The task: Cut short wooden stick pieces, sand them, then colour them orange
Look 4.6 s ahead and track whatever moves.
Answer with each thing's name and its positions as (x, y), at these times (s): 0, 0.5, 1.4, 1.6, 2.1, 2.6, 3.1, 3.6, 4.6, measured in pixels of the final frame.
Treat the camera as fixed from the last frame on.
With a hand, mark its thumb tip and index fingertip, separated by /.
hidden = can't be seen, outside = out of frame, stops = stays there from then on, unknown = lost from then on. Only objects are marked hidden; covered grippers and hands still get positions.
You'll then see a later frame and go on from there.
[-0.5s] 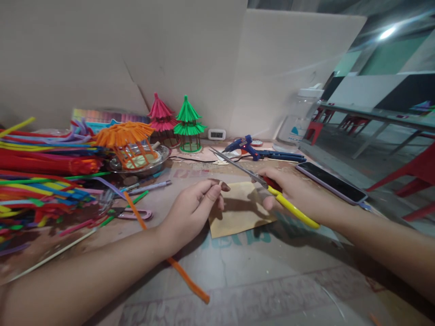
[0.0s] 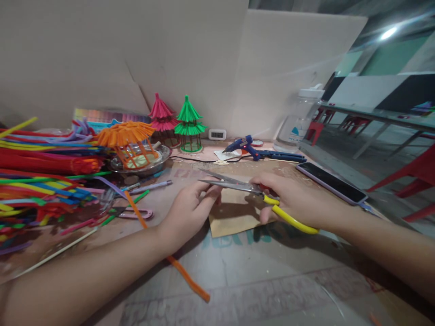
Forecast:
scissors with yellow and red handles: (262, 193) (262, 195) (264, 196) (263, 196) (266, 188) (267, 183) (274, 173) stops
tan sandpaper sheet: (235, 212) (235, 212) (235, 212) (235, 212) (235, 212) (235, 212) (235, 212) (235, 212) (240, 200)
short wooden stick piece: hidden hidden hidden hidden (224, 186) (224, 185) (227, 190) (237, 200) (243, 216)
left hand: (218, 188)/(217, 205) (217, 193)/(218, 207) (212, 197)/(219, 208) (217, 194)/(218, 210) (220, 187)/(224, 201) (223, 188)/(225, 194) (224, 190)/(227, 197) (231, 201)/(235, 203) (233, 221)/(235, 208)
right hand: (257, 215)/(249, 192) (256, 217)/(255, 200) (251, 219)/(256, 198) (251, 219)/(254, 197) (254, 202)/(260, 193) (257, 192)/(257, 180) (277, 179)/(266, 167) (243, 205)/(236, 201) (245, 212)/(244, 218)

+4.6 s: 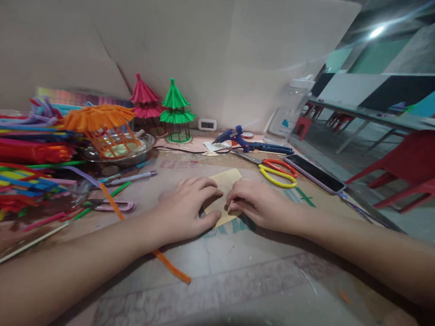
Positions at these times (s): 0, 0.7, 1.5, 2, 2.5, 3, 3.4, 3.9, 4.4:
tan sandpaper sheet: (225, 191) (224, 189) (222, 192) (223, 187) (209, 173) (209, 172) (209, 171) (184, 176) (168, 147)
short wooden stick piece: (228, 207) (226, 204) hidden hidden hidden (293, 262) (272, 222) (229, 167) (202, 196)
left hand: (219, 213)/(221, 199) (219, 212)/(221, 202) (218, 214)/(219, 201) (218, 213)/(219, 202) (198, 185)/(199, 175) (200, 184)/(199, 175) (199, 184)/(199, 175) (180, 182)/(178, 164) (173, 147)/(178, 160)

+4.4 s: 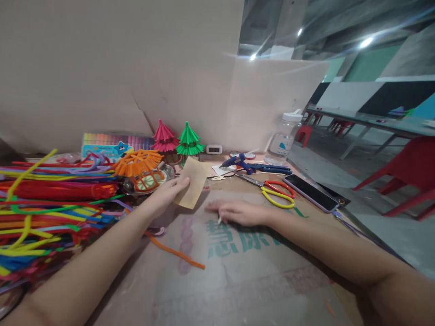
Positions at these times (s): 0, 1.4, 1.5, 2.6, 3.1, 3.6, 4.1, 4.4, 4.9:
tan sandpaper sheet: (192, 182) (188, 180) (188, 181) (189, 182) (192, 185) (204, 188) (235, 217) (238, 218) (240, 219)
short wooden stick piece: (220, 219) (239, 213) (242, 249) hidden (271, 225) (258, 213) (263, 190) (244, 210) (248, 206)
left hand: (194, 179)/(196, 186) (187, 178)/(192, 182) (188, 177)/(192, 181) (190, 178)/(190, 184) (191, 181)/(193, 187) (204, 184)/(202, 190) (233, 217)/(230, 200) (234, 230)/(238, 218) (234, 231)/(237, 218)
right hand: (222, 212)/(226, 221) (238, 232)/(237, 244) (249, 251)/(247, 255) unknown

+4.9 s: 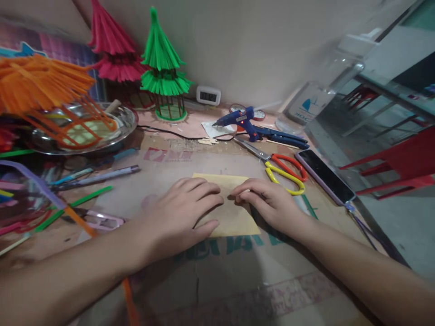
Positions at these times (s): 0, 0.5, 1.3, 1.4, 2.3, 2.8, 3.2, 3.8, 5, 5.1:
short wooden stick piece: (243, 193) (248, 190) (233, 212) (229, 204) (234, 207) (232, 208) (226, 221) (229, 208) (230, 214) (228, 209)
right hand: (240, 190)/(233, 197) (240, 191)/(239, 195) (235, 204)/(235, 213) (234, 206)/(235, 214) (233, 208)/(233, 215) (231, 208)/(234, 215) (231, 211)/(234, 218) (231, 206)/(234, 211) stops

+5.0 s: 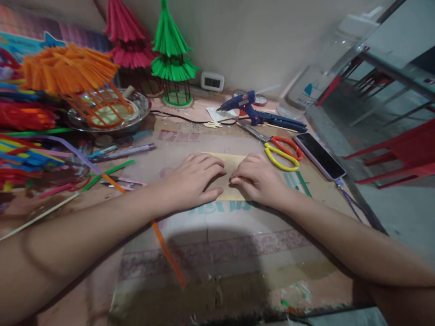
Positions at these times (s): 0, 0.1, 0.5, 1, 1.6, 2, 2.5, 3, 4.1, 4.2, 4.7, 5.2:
tan sandpaper sheet: (226, 177) (226, 176) (227, 177) (227, 177) (226, 178) (226, 177) (226, 176) (229, 176) (230, 162) stops
short wooden stick piece: (231, 183) (229, 179) (233, 182) (233, 177) (228, 183) (230, 175) (229, 173) (257, 153) (236, 183) (236, 183) (233, 176) hidden
left hand: (221, 190)/(224, 175) (221, 190)/(224, 175) (221, 191)/(224, 175) (221, 190)/(223, 176) (220, 191)/(223, 176) (220, 190)/(223, 175) (220, 190)/(222, 175) (222, 187)/(224, 172) (239, 178)/(232, 191) (240, 178)/(233, 190) (241, 174)/(228, 189) (204, 154)/(204, 147)
right hand: (232, 177)/(234, 182) (231, 177)/(234, 182) (231, 177)/(234, 183) (230, 175)/(234, 181) (229, 176)/(232, 181) (228, 175)/(231, 180) (228, 175)/(231, 180) (253, 152)/(253, 160) (240, 193)/(229, 198) (238, 193)/(228, 198) (241, 179)/(228, 197) (234, 144)/(231, 146)

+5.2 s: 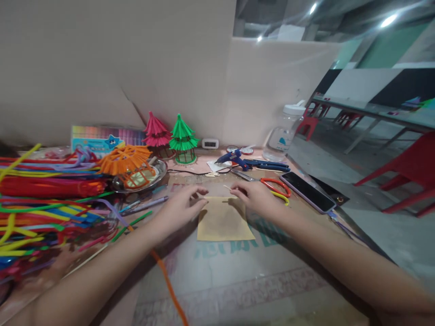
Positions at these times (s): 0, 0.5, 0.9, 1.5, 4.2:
tan sandpaper sheet: (224, 220) (224, 215) (229, 200) (192, 183) (127, 180)
orange miniature pavilion: (127, 166) (127, 166) (127, 166) (133, 168) (108, 138)
left hand: (208, 201)/(208, 195) (208, 217)/(214, 200) (200, 197)/(201, 175) (137, 173)/(137, 159) (132, 154)/(116, 130)
right hand: (231, 190)/(229, 192) (240, 206)/(236, 192) (239, 195)/(242, 191) (207, 181)/(211, 178) (211, 182)/(209, 185)

